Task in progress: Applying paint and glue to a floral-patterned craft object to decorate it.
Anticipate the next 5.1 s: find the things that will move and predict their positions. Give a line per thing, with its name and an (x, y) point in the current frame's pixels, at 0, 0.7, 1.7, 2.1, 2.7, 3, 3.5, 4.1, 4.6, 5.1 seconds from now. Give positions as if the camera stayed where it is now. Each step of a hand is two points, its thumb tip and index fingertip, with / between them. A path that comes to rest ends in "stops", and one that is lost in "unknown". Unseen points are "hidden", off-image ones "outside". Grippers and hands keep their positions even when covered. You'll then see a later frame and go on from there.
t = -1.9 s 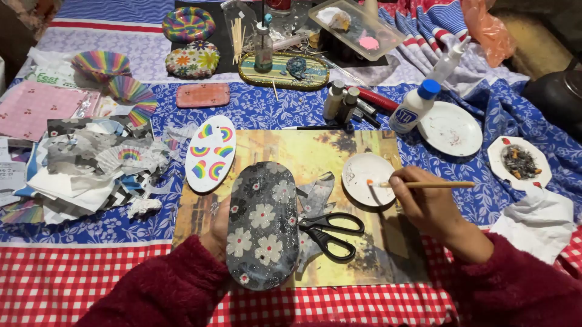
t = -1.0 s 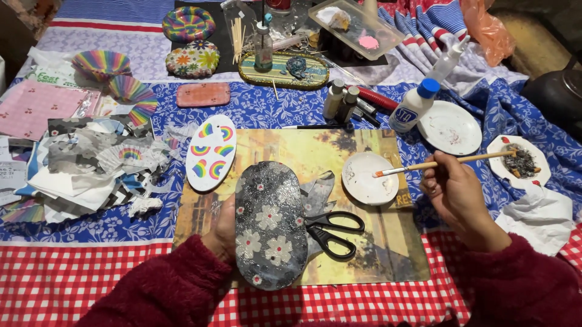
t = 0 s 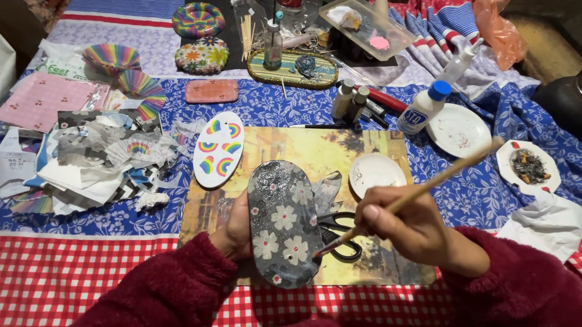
dark gray floral oval plaque: (284, 223) (286, 235) (293, 241) (299, 241) (300, 240) (298, 244) (297, 246) stops
wooden paintbrush with orange bristles: (408, 197) (401, 174) (370, 227) (365, 239) (362, 197) (384, 179) (384, 183) (401, 174) (399, 166) (404, 165)
left hand: (263, 178)/(301, 185) (274, 184)/(306, 185) (279, 190)/(307, 196) (281, 200)/(304, 208) (283, 203)/(304, 196) (288, 215)/(303, 192) (289, 215)/(304, 194) (287, 208)/(307, 196) (284, 202)/(309, 202) (282, 197)/(312, 203)
right hand: (371, 212)/(360, 226) (352, 173)/(347, 176) (322, 209)/(319, 205) (317, 222)/(314, 217) (329, 208)/(318, 218) (344, 178)/(333, 181) (340, 182)/(332, 183) (353, 179)/(344, 185) (353, 171)/(345, 176) (359, 166)/(350, 170)

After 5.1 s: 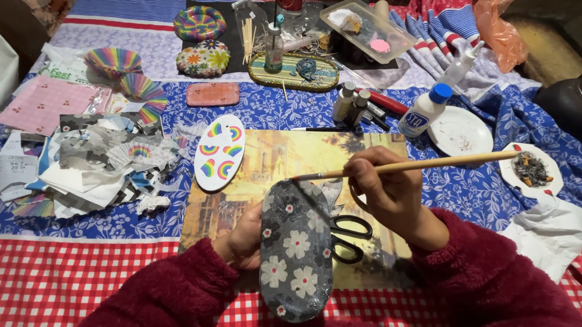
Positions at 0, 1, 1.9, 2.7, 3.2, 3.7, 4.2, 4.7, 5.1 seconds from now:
dark gray floral oval plaque: (296, 251) (295, 246) (291, 229) (294, 227) stops
wooden paintbrush with orange bristles: (403, 166) (402, 155) (407, 171) (394, 164) (404, 154) (399, 145) (382, 160) (364, 190) (358, 208)
left hand: (282, 198)/(312, 205) (282, 195)/(312, 201) (269, 181)/(310, 193) (269, 180)/(310, 192) (272, 184)/(308, 192) (270, 182)/(310, 193) (267, 180)/(308, 191) (273, 184)/(313, 193) (270, 187)/(307, 199)
right hand: (358, 167)/(349, 171) (366, 154)/(356, 161) (362, 169)/(353, 180) (360, 166)/(359, 196) (365, 152)/(358, 170) (372, 143)/(363, 164) (365, 155)/(365, 187) (328, 195)/(319, 190) (321, 209)/(312, 201)

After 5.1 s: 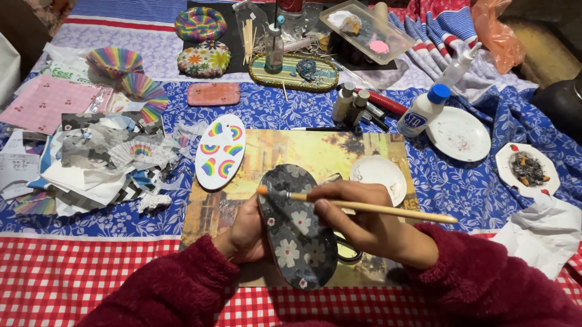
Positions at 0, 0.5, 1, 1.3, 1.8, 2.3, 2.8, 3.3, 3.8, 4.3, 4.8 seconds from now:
dark gray floral oval plaque: (297, 227) (296, 227) (294, 223) (293, 222) (286, 206) (286, 203) (281, 197) (271, 183) (265, 182) (258, 176) (247, 165)
wooden paintbrush with orange bristles: (356, 205) (377, 191) (387, 182) (373, 201) (375, 201) (372, 208) (382, 238) (395, 246) (434, 244) (416, 292) (396, 264)
left hand: (269, 185)/(306, 197) (273, 188)/(302, 188) (268, 181)/(305, 188) (267, 179)/(306, 185) (254, 172)/(293, 176) (253, 172)/(288, 169) (248, 174)/(280, 167) (231, 166)/(267, 158) (225, 165)/(260, 156) (219, 166)/(252, 155) (202, 157)/(235, 138)
right hand: (320, 207)/(311, 199) (337, 194)/(326, 191) (345, 183)/(340, 188) (337, 205)/(329, 212) (346, 212)/(345, 226) (333, 212)/(323, 212) (333, 236)/(328, 231) (349, 239)/(337, 231) (381, 241)/(364, 228) (394, 300)/(388, 280) (361, 242)/(358, 236)

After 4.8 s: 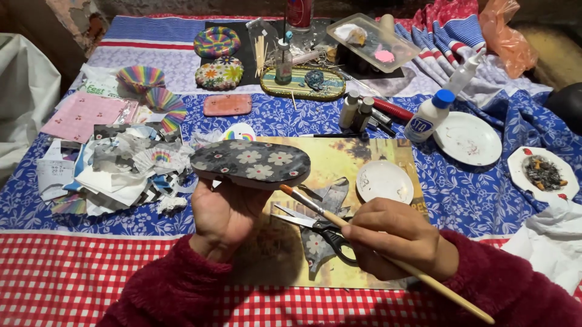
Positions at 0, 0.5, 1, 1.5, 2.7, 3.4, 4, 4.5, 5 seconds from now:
dark gray floral oval plaque: (250, 163) (253, 164) (260, 173) (258, 174) (250, 162) (251, 161) (249, 162) stops
wooden paintbrush with orange bristles: (382, 252) (425, 240) (445, 223) (440, 223) (410, 215) (415, 202) (406, 202) (383, 186) (387, 180)
left hand: (209, 156)/(239, 139) (213, 159)/(241, 146) (229, 164)/(254, 151) (226, 162)/(259, 148) (213, 162)/(238, 148) (212, 160)/(242, 145) (210, 163)/(246, 144) (207, 167)/(247, 149) (213, 171)/(247, 156)
right hand: (350, 232)/(346, 224) (383, 232)/(381, 204) (412, 207)/(403, 198) (401, 212)/(389, 201) (381, 197)/(371, 194) (385, 180)/(379, 177) (372, 187)/(364, 188) (357, 178)/(350, 179) (362, 170)/(357, 176)

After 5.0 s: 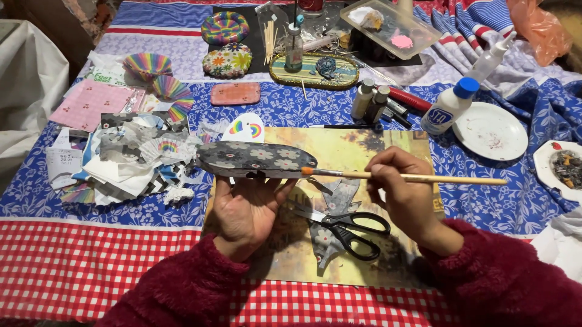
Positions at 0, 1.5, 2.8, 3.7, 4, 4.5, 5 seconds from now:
dark gray floral oval plaque: (256, 159) (272, 171) (261, 170) (266, 165) (264, 166) (265, 168) (265, 172)
wooden paintbrush with orange bristles: (404, 177) (404, 229) (347, 288) (356, 278) (368, 283) (384, 290) (329, 218)
left hand: (221, 164)/(256, 149) (259, 187)/(272, 159) (284, 194)/(254, 164) (279, 188)/(240, 154) (289, 195)/(245, 156) (293, 199)/(248, 157) (297, 193)/(257, 163)
right hand: (377, 166)/(371, 173) (383, 224)/(369, 215) (335, 293)/(332, 272) (346, 262)/(345, 258) (359, 269)/(357, 265) (368, 276)/(373, 272) (298, 228)/(320, 201)

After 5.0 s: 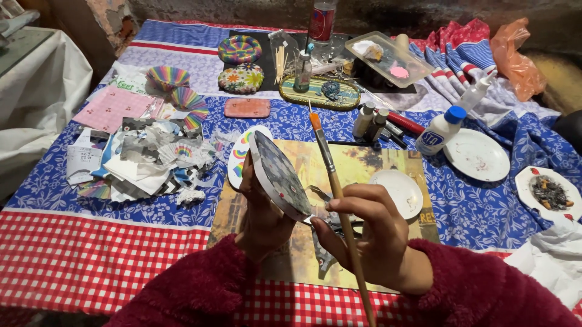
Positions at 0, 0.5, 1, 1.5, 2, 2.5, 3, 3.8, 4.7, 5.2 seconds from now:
dark gray floral oval plaque: (280, 176) (280, 177) (280, 176) (279, 175) (271, 170) (274, 160) (290, 167) (269, 197) (272, 205) (275, 206)
wooden paintbrush with orange bristles: (344, 216) (336, 218) (336, 218) (355, 228) (373, 219) (433, 204) (453, 193) (407, 204) (446, 234) (451, 231)
left hand: (307, 199)/(276, 166) (317, 208)/(259, 163) (313, 207)/(250, 162) (310, 200)/(249, 161) (297, 201)/(255, 158) (263, 175)/(280, 152) (256, 154)/(289, 143) (259, 175)/(287, 176) (259, 179)/(287, 176) (262, 180)/(289, 178)
right hand: (314, 225)/(337, 199) (309, 222)/(330, 198) (311, 220)/(331, 199) (329, 225)/(347, 203) (352, 215)/(365, 199) (410, 190)/(425, 175) (426, 180)/(420, 164) (375, 199)/(381, 190) (407, 221)/(387, 217) (420, 226)/(394, 231)

